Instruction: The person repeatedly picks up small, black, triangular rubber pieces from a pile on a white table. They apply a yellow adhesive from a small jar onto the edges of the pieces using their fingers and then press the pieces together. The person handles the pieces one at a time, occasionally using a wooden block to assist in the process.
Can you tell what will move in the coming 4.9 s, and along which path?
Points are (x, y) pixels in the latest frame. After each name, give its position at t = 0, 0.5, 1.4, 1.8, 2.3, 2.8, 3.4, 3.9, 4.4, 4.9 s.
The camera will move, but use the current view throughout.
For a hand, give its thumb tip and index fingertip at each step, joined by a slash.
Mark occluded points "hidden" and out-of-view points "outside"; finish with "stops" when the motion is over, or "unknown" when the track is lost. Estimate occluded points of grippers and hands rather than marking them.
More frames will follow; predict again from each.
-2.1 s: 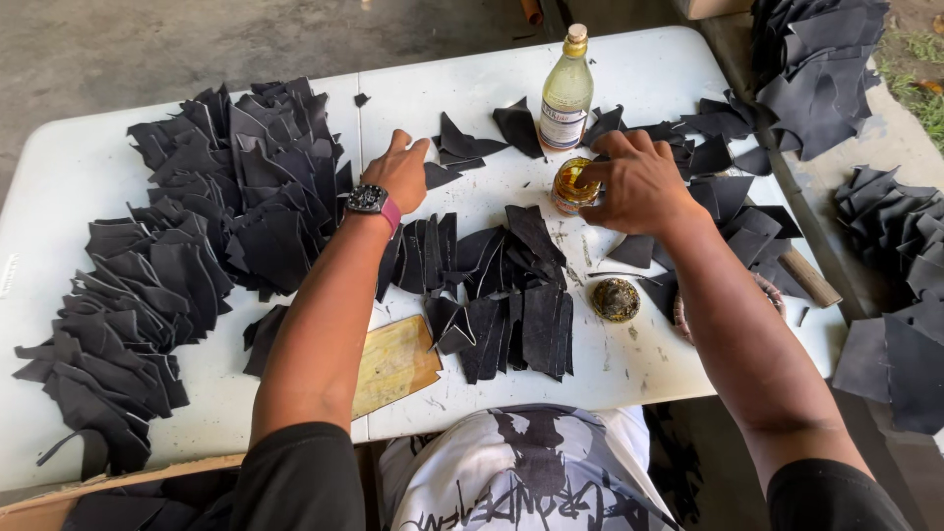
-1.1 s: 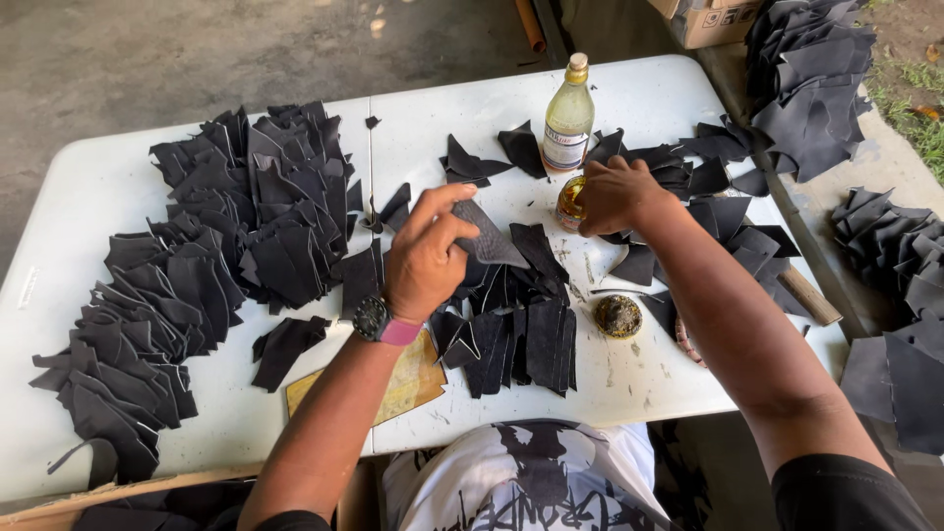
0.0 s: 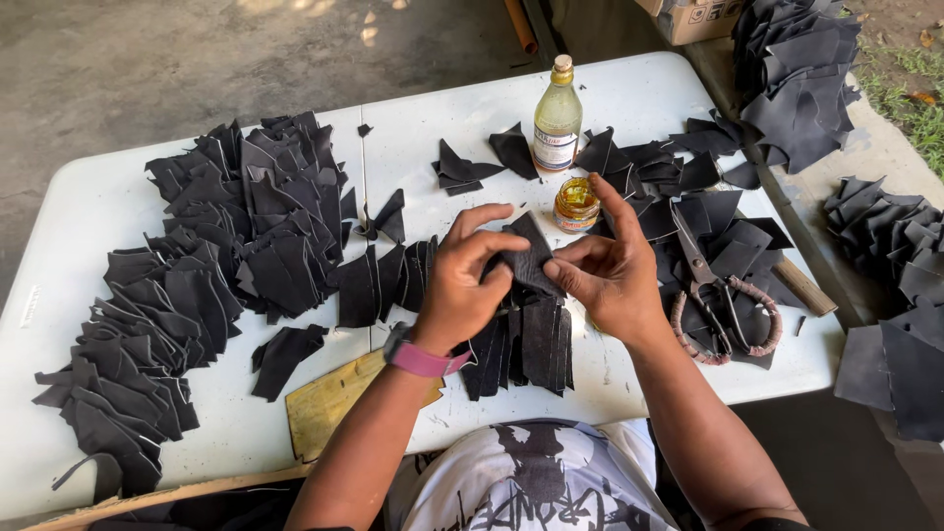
textured black triangular piece: (527, 255) (521, 254) (519, 292) (504, 297) (495, 307) (490, 299) (489, 304) (481, 283) (477, 258) (470, 261)
left hand: (505, 270)/(517, 247) (488, 240)/(480, 201) (521, 333)/(526, 274) (518, 322)/(520, 275) (494, 337)/(507, 273) (485, 329)/(497, 263) (489, 335)/(502, 268) (498, 319)/(491, 241) (505, 291)/(488, 263) (499, 291)/(477, 232)
right hand: (549, 272)/(596, 184) (551, 269)/(573, 206) (544, 242)/(588, 165) (567, 249)/(584, 180) (553, 315)/(537, 243) (546, 356)/(527, 305) (537, 334)/(521, 270) (548, 360)/(529, 302) (531, 335)/(518, 276) (537, 346)/(525, 293)

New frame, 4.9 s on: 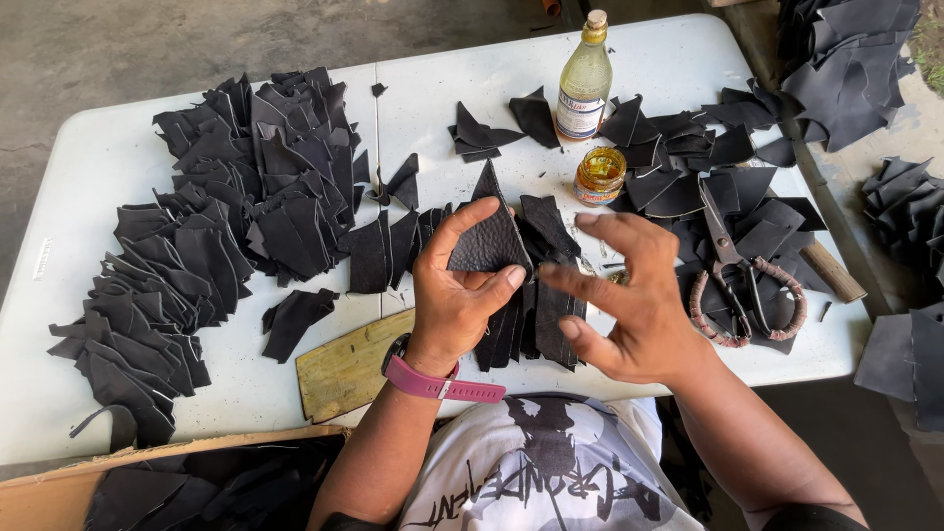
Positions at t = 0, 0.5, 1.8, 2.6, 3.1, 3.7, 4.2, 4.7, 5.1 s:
textured black triangular piece: (490, 236) (484, 247) (500, 244) (508, 277) (519, 296) (515, 269) (511, 276) (529, 257) (527, 258)
left hand: (519, 268)/(498, 205) (502, 280)/(488, 213) (518, 288)/(511, 210) (513, 325)/(523, 236) (523, 342)/(538, 261) (518, 296)/(518, 238) (496, 271)/(487, 235) (510, 246)/(504, 215) (511, 244)/(512, 232)
right hand: (557, 326)/(547, 271) (614, 214)/(622, 186) (568, 338)/(537, 285) (578, 298)/(548, 241) (587, 295)/(570, 224) (530, 309)/(562, 208) (548, 303)/(573, 218) (560, 292)/(589, 220) (559, 296)/(587, 222)

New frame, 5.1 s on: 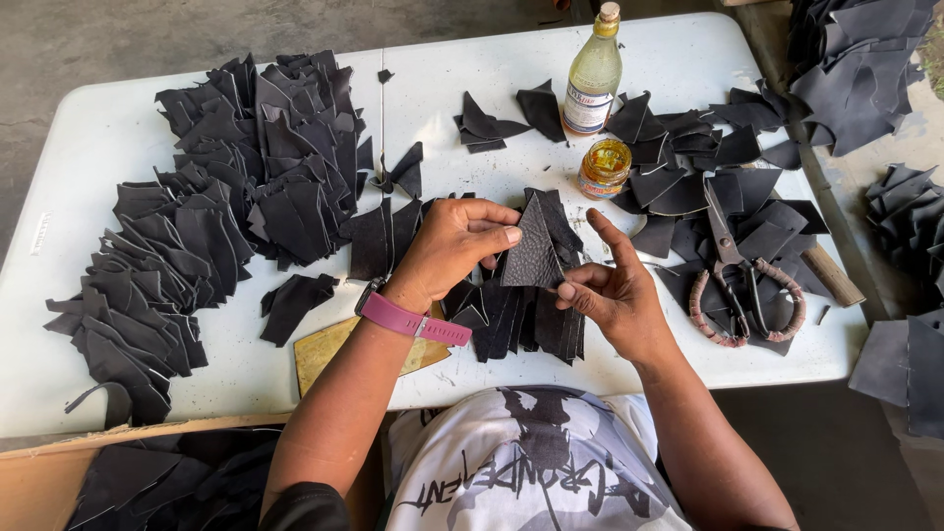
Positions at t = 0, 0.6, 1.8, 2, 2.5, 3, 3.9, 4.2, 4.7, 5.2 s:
textured black triangular piece: (531, 251) (520, 229) (547, 306) stops
smooth black triangular piece: (475, 117) (475, 117) (475, 117) (475, 117) (484, 86) (478, 116) (555, 230) (545, 230) stops
left hand: (516, 236)/(517, 224) (517, 236)/(517, 229) (474, 152)/(465, 142) (474, 114)/(446, 101) (477, 104)/(468, 96) (475, 157)/(481, 112) (534, 254)/(551, 198) (527, 250)/(543, 195) stops
right hand: (563, 290)/(593, 217) (625, 256)/(668, 187) (628, 200)/(628, 149) (606, 195)/(603, 162) (606, 195)/(599, 180) (621, 202)/(609, 164) (609, 272)/(590, 185) (604, 284)/(578, 224) (599, 257)/(597, 170) (574, 285)/(560, 222)

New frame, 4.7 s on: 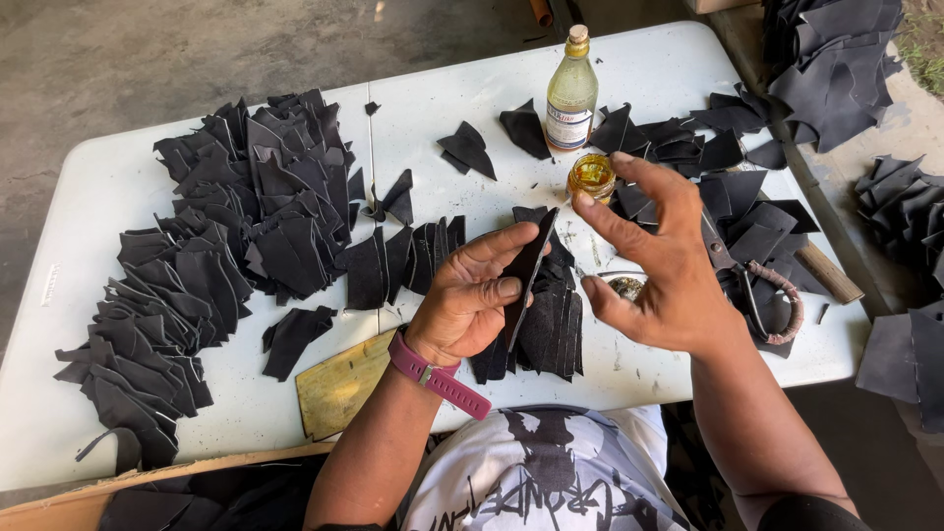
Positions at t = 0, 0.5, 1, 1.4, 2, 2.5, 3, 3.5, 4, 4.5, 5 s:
smooth black triangular piece: (527, 273) (523, 269) (516, 253) (521, 254) (519, 252) (515, 255) (524, 292) (467, 263) (500, 273) (546, 319) (546, 319)
left hand: (516, 285)/(532, 230) (514, 283)/(527, 225) (513, 282)/(524, 217) (517, 297)/(529, 217) (516, 292)/(524, 219) (513, 287)/(520, 225) (517, 312)/(528, 254) (475, 272)/(451, 224) (495, 266)/(493, 256) (512, 302)/(517, 310) (492, 267)/(500, 260)
right hand: (588, 285)/(578, 201) (566, 313)/(546, 254) (566, 358)/(540, 317) (557, 321)/(538, 274) (559, 340)/(535, 301) (557, 392)/(529, 349) (561, 295)/(551, 242) (611, 256)/(637, 180) (585, 305)/(588, 250) (602, 290)/(613, 237) (616, 205)/(615, 170)

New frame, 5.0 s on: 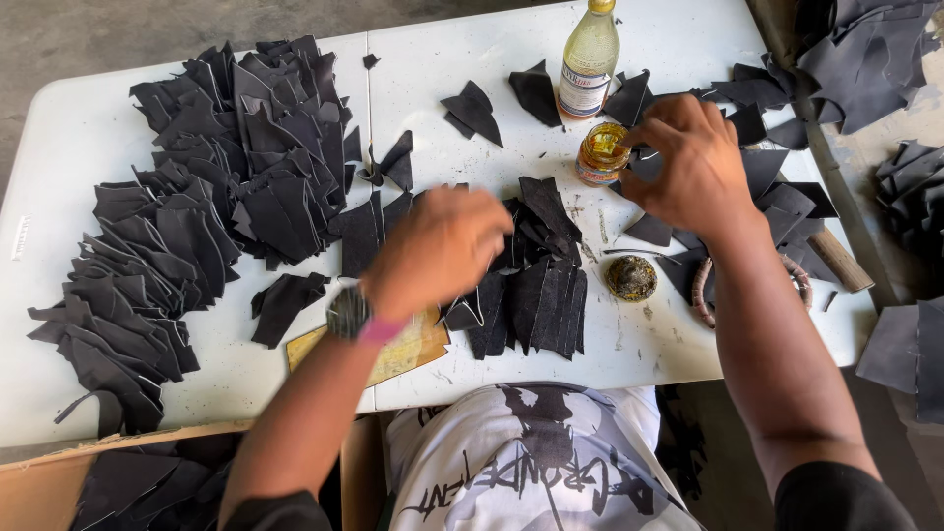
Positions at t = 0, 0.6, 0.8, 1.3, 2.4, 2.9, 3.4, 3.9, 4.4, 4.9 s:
long black triangular piece: (475, 112) (480, 112) (481, 111) (464, 167) (527, 249) (526, 253) (524, 255) (519, 244) (523, 241) (524, 223)
left hand: (494, 241)/(502, 234) (474, 119)/(481, 117) (484, 103)/(486, 97) (476, 155)/(467, 153) (514, 247)/(522, 195) (515, 255)/(526, 198) (511, 254)/(526, 200) (506, 240)/(516, 195) (507, 248)/(520, 196) (513, 259)/(525, 174)
right hand: (627, 180)/(628, 141) (612, 175)/(607, 153) (611, 183)/(598, 157) (609, 181)/(593, 140) (611, 295)/(578, 208) (578, 298)/(557, 233) (576, 272)/(569, 190) (547, 335)/(519, 287) (545, 302)/(525, 253) (563, 312)/(543, 273)

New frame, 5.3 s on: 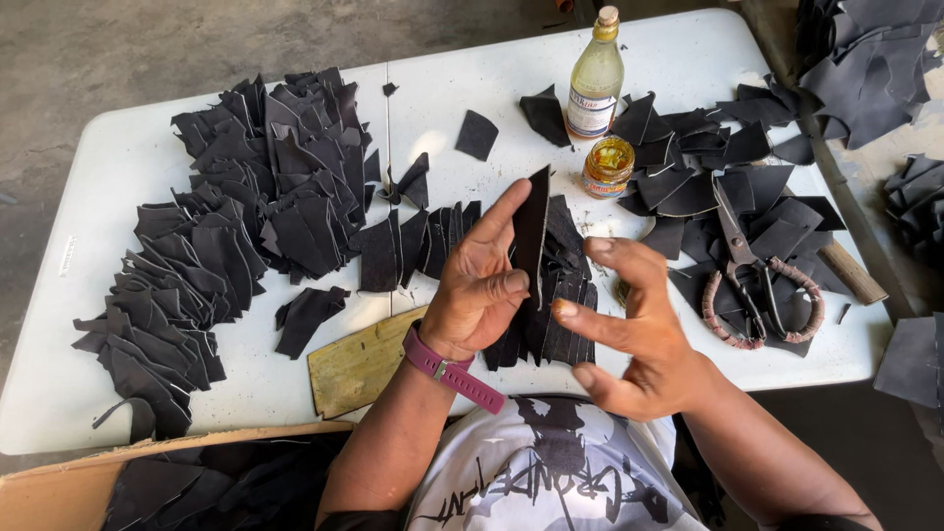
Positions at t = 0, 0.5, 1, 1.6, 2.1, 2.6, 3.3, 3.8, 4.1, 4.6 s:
long black triangular piece: (531, 233) (531, 238) (532, 241) (543, 280) (468, 254) (522, 221) (562, 222) stops
black four-sided piece: (476, 134) (476, 134) (476, 134) (476, 134) (476, 134) (476, 134) (476, 134) (479, 126) (482, 126) (503, 105)
left hand: (527, 280)/(529, 184) (527, 287)/(529, 185) (527, 284)/(529, 190) (529, 323)/(546, 231) (462, 254)/(454, 208) (491, 228)/(509, 225) (485, 151)/(482, 131) (460, 142)/(465, 110) (490, 157)/(474, 126) (489, 102)/(484, 94)
right hand: (578, 371)/(557, 313) (569, 359)/(557, 312) (579, 408)/(555, 359) (580, 282)/(577, 213) (671, 240)/(709, 165) (677, 245)/(715, 182) (627, 189)/(628, 156) (612, 191)/(612, 166) (615, 204)/(615, 176) (620, 196)/(623, 165)

